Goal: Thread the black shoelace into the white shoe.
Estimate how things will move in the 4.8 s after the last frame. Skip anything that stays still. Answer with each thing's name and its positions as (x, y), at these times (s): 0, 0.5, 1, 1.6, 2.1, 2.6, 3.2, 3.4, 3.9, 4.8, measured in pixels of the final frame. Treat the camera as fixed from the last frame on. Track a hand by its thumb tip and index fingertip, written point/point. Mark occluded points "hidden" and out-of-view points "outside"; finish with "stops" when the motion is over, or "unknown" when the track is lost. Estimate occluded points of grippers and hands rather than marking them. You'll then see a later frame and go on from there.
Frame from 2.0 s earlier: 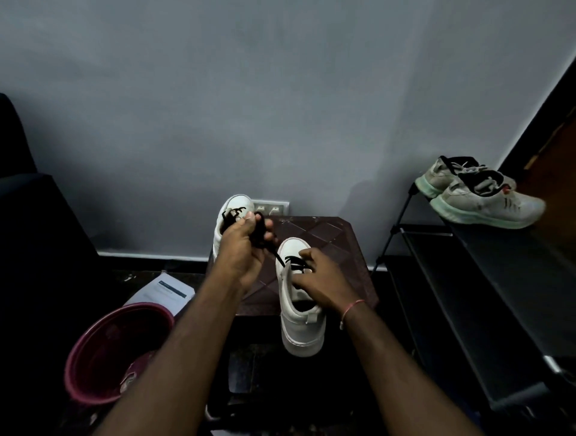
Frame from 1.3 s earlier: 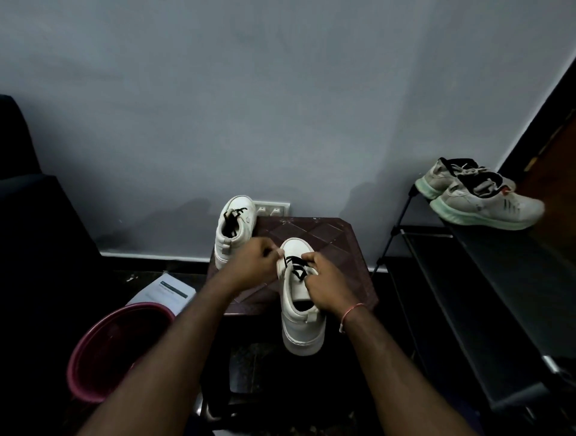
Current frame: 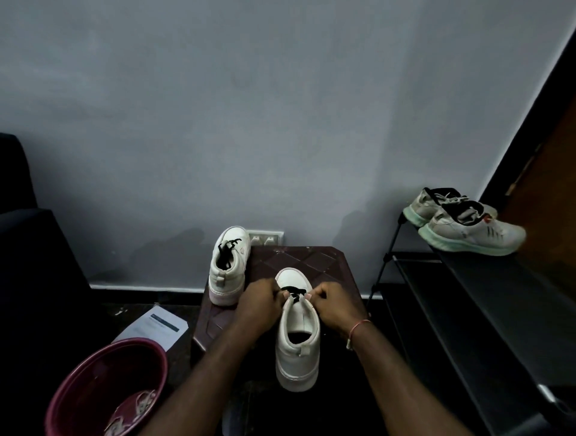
black shoelace: (294, 291) (292, 288) (291, 288) (293, 288) (294, 289) (293, 289) (281, 278) (289, 277) (284, 287) (284, 292)
left hand: (286, 289)/(278, 297) (284, 289)/(279, 300) (271, 286)/(271, 296) (283, 285)/(277, 296) (280, 284)/(277, 291) (280, 285)/(275, 289) (255, 246)/(254, 240) (287, 273)/(286, 245) (283, 276)/(286, 258) (268, 278)/(269, 285)
right hand: (307, 293)/(308, 302) (303, 295)/(303, 297) (315, 291)/(315, 296) (303, 290)/(308, 300) (306, 287)/(309, 296) (305, 284)/(310, 291) (315, 243)/(316, 247) (293, 245)/(295, 244) (280, 258)/(284, 257) (287, 292)/(295, 293)

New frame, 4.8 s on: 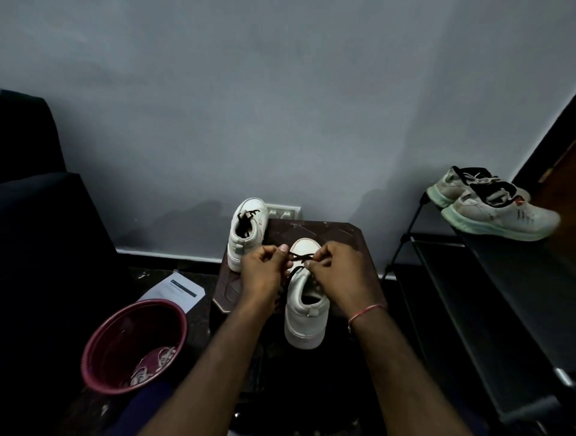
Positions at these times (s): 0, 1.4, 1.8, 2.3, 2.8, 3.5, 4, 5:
black shoelace: (301, 261) (288, 279) (289, 279) (291, 281) (294, 281) (293, 279) (308, 284) (309, 276)
left hand: (286, 247)/(287, 254) (298, 293)/(292, 298) (303, 291)/(298, 301) (309, 300)/(306, 298) (303, 301)/(302, 302) (305, 306)/(303, 291) (304, 302)/(304, 292) (313, 296)/(308, 289)
right hand: (305, 261)/(313, 262) (306, 328)/(313, 286) (311, 326)/(313, 281) (314, 316)/(315, 286) (307, 301)/(309, 290) (310, 299)/(308, 297) (328, 265)/(329, 270) (308, 289)/(319, 298)

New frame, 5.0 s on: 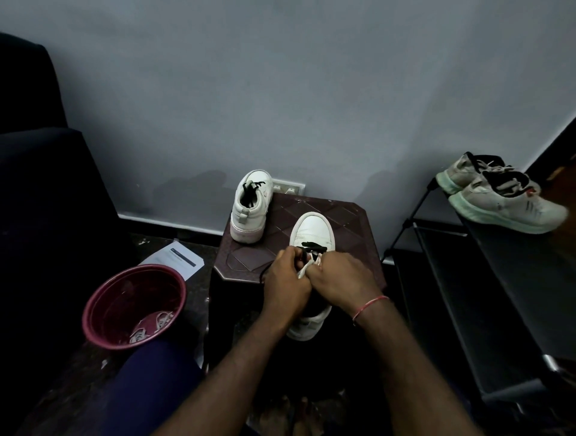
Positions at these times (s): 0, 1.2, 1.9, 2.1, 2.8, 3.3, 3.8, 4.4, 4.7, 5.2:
white high-top shoe: (311, 268) (317, 271) (318, 272) stops
black shoelace: (312, 249) (317, 252) (319, 248) (314, 245) (344, 222) (342, 218) (330, 227) (319, 228) (317, 236) (318, 240)
left hand: (315, 269)/(310, 262) (317, 270)/(304, 249) (320, 270)/(306, 239) (319, 265)/(302, 238) (311, 269)/(316, 243) (311, 263)/(314, 244) (344, 243)/(337, 209) (311, 246)/(313, 204) (302, 220)/(314, 213) (335, 262)/(330, 214)
right hand: (311, 262)/(321, 272) (312, 263)/(324, 284) (319, 261)/(337, 273) (313, 242)/(321, 267) (394, 170)/(378, 186) (372, 166)/(363, 184) (331, 225)/(337, 210) (337, 207)/(342, 202) (331, 203)/(331, 204) (336, 236)/(342, 226)

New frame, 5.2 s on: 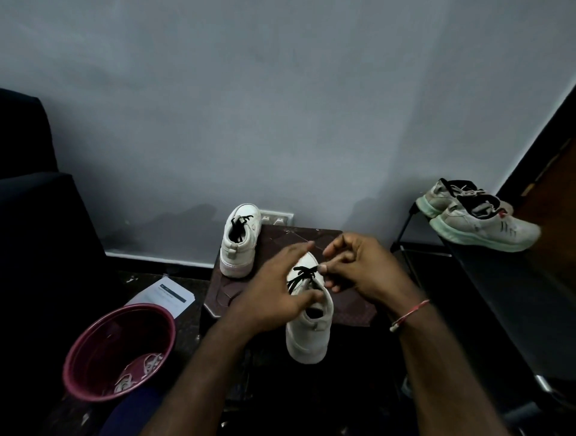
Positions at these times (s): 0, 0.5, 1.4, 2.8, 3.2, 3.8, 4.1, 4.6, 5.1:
black shoelace: (304, 273) (309, 275) (314, 280) (320, 279) (317, 279) (325, 285) (350, 257) (316, 274) (311, 277)
left hand: (322, 294)/(315, 247) (310, 267)/(312, 273) (327, 277)/(323, 281) (323, 273)/(318, 282) (317, 286)/(320, 283) (317, 283)/(324, 273) (316, 283)/(320, 275) (316, 285)/(318, 277) (318, 286)/(318, 283)
right hand: (322, 268)/(327, 259) (317, 267)/(316, 262) (335, 282)/(330, 281) (332, 279)/(320, 275) (324, 273)/(321, 276) (333, 291)/(333, 298) (375, 223)/(368, 226) (324, 265)/(321, 273) (314, 272)/(318, 276)

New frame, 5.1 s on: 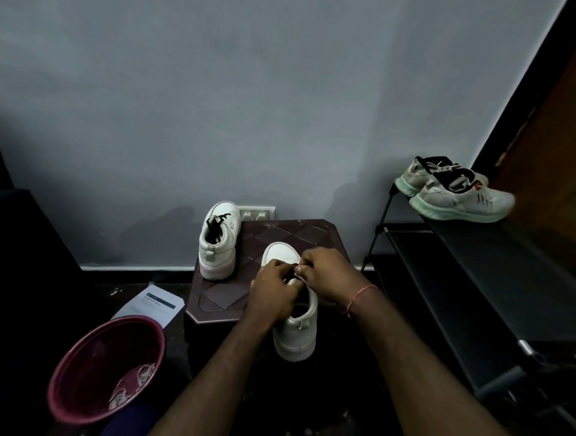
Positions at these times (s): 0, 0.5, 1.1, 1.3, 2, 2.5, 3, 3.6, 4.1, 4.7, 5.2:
black shoelace: (293, 271) (322, 245) (319, 272) (313, 273) (303, 273) (332, 274) (320, 281) (303, 274) (281, 271) (279, 260) (288, 258)
left hand: (300, 280)/(301, 276) (299, 279)/(302, 270) (299, 279)/(303, 271) (299, 282)/(302, 272) (299, 281)/(304, 272) (298, 278)/(306, 272) (298, 278)/(306, 271) (295, 279)/(300, 267) (269, 278)/(266, 290) (263, 222)/(267, 210) (262, 264)/(248, 262)
right hand: (295, 266)/(300, 270) (337, 218)/(333, 227) (343, 241)/(352, 250) (322, 253)/(321, 236) (308, 277)/(304, 276) (378, 281)/(385, 282) (339, 288)/(336, 269) (318, 280)/(308, 270) (301, 282)/(288, 271) (289, 247)/(296, 260) (325, 225)/(335, 234)

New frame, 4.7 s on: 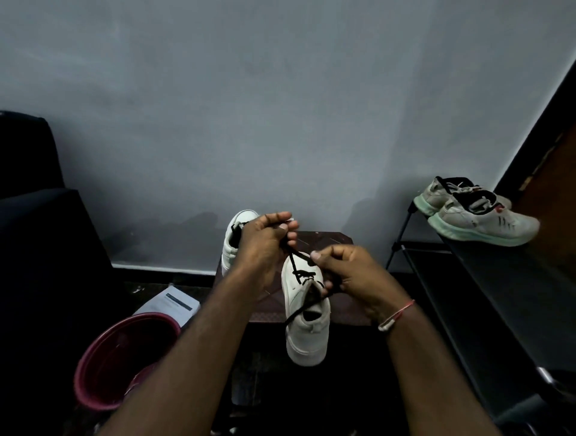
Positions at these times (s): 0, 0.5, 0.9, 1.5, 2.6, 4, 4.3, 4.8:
black shoelace: (299, 265) (307, 265) (305, 262) (311, 276) (308, 283) (310, 276) stops
left hand: (286, 229)/(290, 218) (281, 270)/(268, 267) (284, 246)/(294, 256) (308, 302)/(304, 278) (304, 319)/(299, 310) (302, 286)/(304, 283) (311, 299)/(309, 295) (312, 292)/(308, 295)
right hand: (309, 254)/(315, 266) (343, 235)/(352, 244) (326, 252)/(329, 256) (319, 269)/(319, 276) (309, 294)/(322, 294) (320, 288)/(310, 285) stops

